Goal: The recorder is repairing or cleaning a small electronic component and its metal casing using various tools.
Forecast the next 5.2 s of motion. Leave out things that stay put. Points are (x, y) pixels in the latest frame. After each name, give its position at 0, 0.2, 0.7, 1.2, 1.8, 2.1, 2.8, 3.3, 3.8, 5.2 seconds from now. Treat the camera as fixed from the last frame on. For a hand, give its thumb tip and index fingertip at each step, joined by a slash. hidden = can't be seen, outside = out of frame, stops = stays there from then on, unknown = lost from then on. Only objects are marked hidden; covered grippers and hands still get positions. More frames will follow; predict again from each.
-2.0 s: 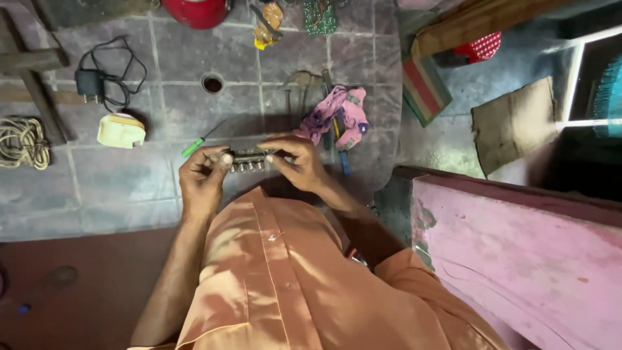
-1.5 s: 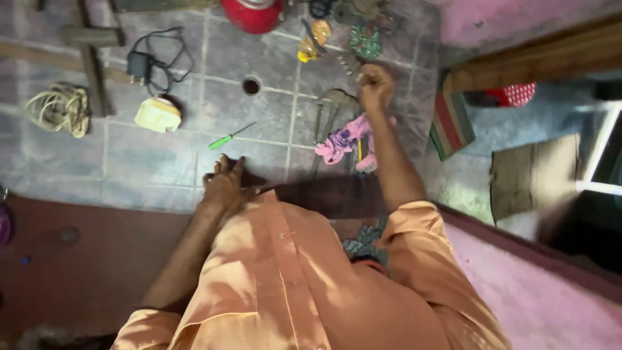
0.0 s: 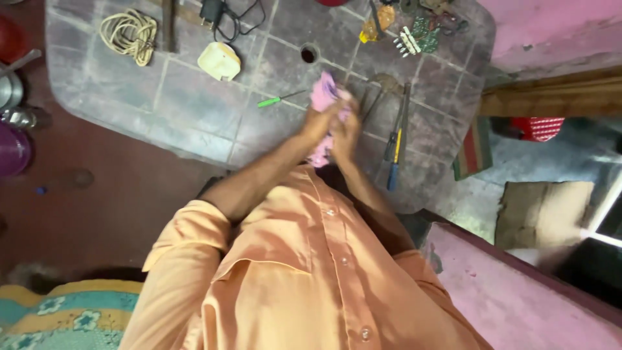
pink patterned cloth: (327, 112) (286, 107) (315, 98) (291, 122) (327, 102) (318, 109) (303, 47) (328, 80) (308, 93) (360, 131)
green-handled screwdriver: (279, 98) (279, 98) (279, 98) (271, 96) (263, 115) (263, 115) (264, 110) (269, 101) (258, 110) (258, 110)
dark rectangular metal casing: outside outside outside outside outside outside outside outside outside (304, 90)
left hand: (348, 104)/(347, 101) (288, 75)/(297, 75) (285, 87)/(332, 98) (266, 101)/(267, 92) (263, 122)/(259, 112) (263, 123)/(258, 113) (259, 120)/(254, 104) (261, 109)/(255, 96) outside (271, 106)/(270, 87)
right hand: (341, 113)/(344, 95) (305, 134)/(310, 96) (313, 120)/(313, 97) (280, 158)/(275, 137) (328, 98)/(325, 94) (322, 113)/(317, 107) (316, 81)/(306, 81) (341, 104)/(341, 98) (324, 120)/(328, 111) (360, 142)/(368, 132)

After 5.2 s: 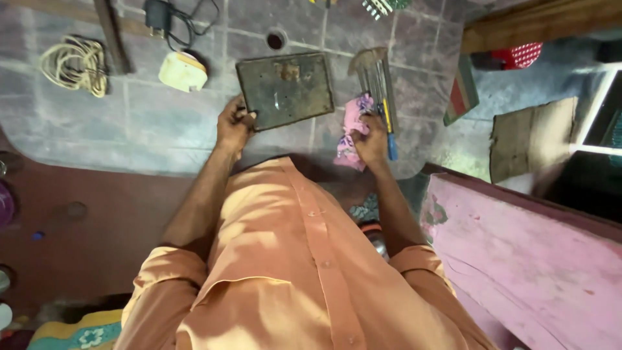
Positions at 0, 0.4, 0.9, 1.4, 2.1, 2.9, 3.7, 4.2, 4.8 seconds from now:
pink patterned cloth: (355, 131) (376, 163) stops
green-handled screwdriver: (243, 119) (243, 119) (243, 119) (243, 119) (239, 128) (233, 138) (247, 111) (245, 117) (245, 117)
dark rectangular metal casing: (286, 90) (301, 108) (300, 110) (292, 108) (293, 119) (297, 104) stops
black-handled scraping tool: (380, 102) (380, 102) (380, 102) (380, 102) (380, 102) (380, 102) (380, 102) (382, 114) (382, 119)
small rusty brown piece: (289, 71) (289, 71) (301, 93) (360, 104) stops
left hand: (255, 114)/(250, 94) (268, 131)/(257, 116) (274, 151)/(268, 140) (283, 120)/(280, 119) (261, 102)/(258, 84) (240, 159)/(234, 140) (270, 132)/(258, 113) stops
right hand: (354, 130)/(361, 118) (328, 121)/(329, 112) (305, 102)/(306, 89) (352, 105)/(363, 92) (330, 132)/(331, 129) (364, 127)/(366, 121) (384, 124)/(391, 118) (380, 128)/(387, 123) (379, 138)/(389, 125)

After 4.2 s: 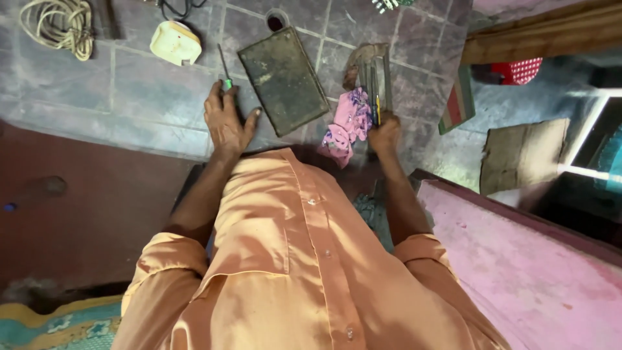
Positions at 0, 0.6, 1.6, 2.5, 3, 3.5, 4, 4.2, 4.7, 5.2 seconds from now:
dark rectangular metal casing: (284, 81) (284, 81) (285, 86) (283, 86) (287, 83) (280, 81) (288, 102) (287, 101) (286, 108) (289, 109)
black-handled scraping tool: (373, 107) (375, 111) (309, 107) (297, 134) (288, 125) (306, 88) (311, 104) (293, 112) (316, 97) (315, 93)
left hand: (256, 114)/(234, 88) (256, 114)/(237, 90) (278, 125)/(245, 69) (278, 127)/(243, 67) (274, 130)/(245, 66) (276, 123)/(239, 66) (259, 115)/(261, 85) (257, 112)/(259, 89) stops
right hand: (370, 122)/(378, 117) (369, 131)/(380, 119) (311, 128)/(311, 107) (298, 135)/(290, 117) (296, 139)/(289, 123) (313, 100)/(304, 99) (335, 91)/(329, 88) (307, 115)/(298, 108) (312, 112)/(309, 98) (307, 110)/(303, 94)

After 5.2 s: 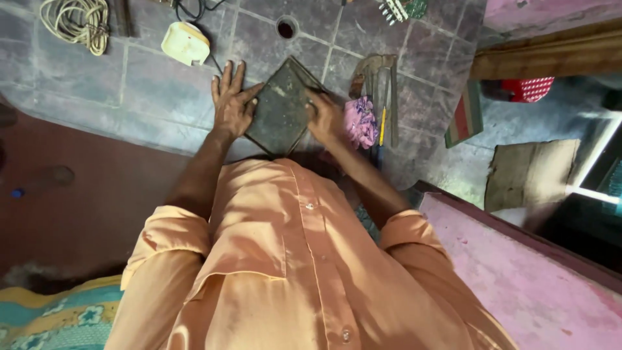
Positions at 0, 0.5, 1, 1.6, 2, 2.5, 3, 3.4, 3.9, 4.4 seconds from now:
dark rectangular metal casing: (286, 107) (284, 96) (287, 96) (288, 97) (289, 95) (291, 96) (290, 99) (282, 92) (281, 93) (284, 85)
black-handled scraping tool: (309, 88) (286, 101) (276, 109) (291, 77) (306, 86) (321, 93) (307, 112) (307, 109) (310, 83) (308, 77)
left hand: (253, 104)/(261, 86) (251, 100)/(258, 81) (250, 103)/(255, 81) (252, 104)/(255, 81) (252, 103)/(256, 81) (254, 102)/(258, 83) (257, 104)/(260, 83) (258, 111)/(247, 78) (274, 119)/(281, 97) (281, 128)/(281, 93)
right hand: (303, 109)/(301, 92) (283, 115)/(282, 103) (287, 119)/(285, 106) (290, 93)/(288, 78) (308, 100)/(299, 86) (319, 109)/(311, 94) (325, 128)/(319, 119) (315, 127)/(316, 113) (305, 106)/(303, 87) (300, 93)/(301, 78)

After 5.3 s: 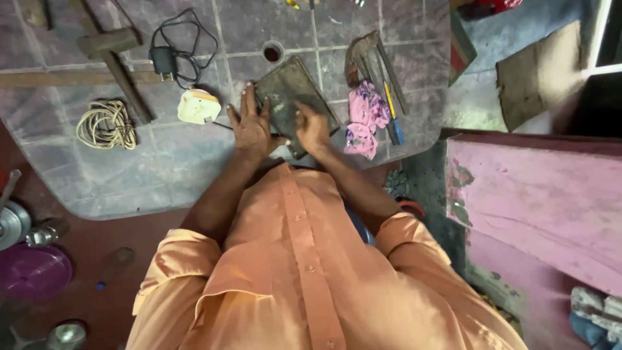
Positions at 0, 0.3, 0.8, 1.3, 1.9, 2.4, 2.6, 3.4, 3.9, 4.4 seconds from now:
black-handled scraping tool: (296, 102) (278, 108) (284, 110) (292, 91) (271, 113) (271, 114) (301, 102) (310, 110) (301, 106) (312, 101)
left hand: (289, 144)/(266, 100) (287, 142)/(265, 101) (287, 140)/(255, 85) (288, 141)/(245, 89) (280, 128)/(248, 89) (284, 136)/(253, 89) (288, 142)/(249, 88) (289, 142)/(255, 90) stops
right hand: (302, 114)/(297, 100) (286, 122)/(280, 109) (287, 117)/(284, 107) (292, 106)/(291, 99) (279, 122)/(275, 115) (282, 121)/(277, 113) (300, 110)/(296, 99) (306, 116)/(304, 108) (309, 118)/(307, 107) (311, 116)/(309, 105)

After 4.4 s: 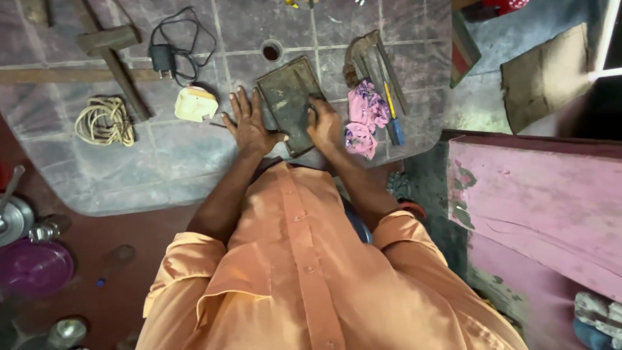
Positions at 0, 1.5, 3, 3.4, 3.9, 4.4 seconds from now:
black-handled scraping tool: (310, 97) (319, 84) (336, 112) (341, 122) (346, 110) (341, 120)
left hand: (289, 139)/(255, 89) (292, 148)/(293, 96) (295, 133)/(293, 93) (282, 132)/(267, 114) (280, 113)/(282, 95) (279, 110)/(281, 102)
right hand: (310, 113)/(307, 102) (327, 104)/(331, 101) (342, 137)/(347, 130) (352, 136)/(343, 120) (352, 118)/(346, 105) (340, 134)/(330, 121)

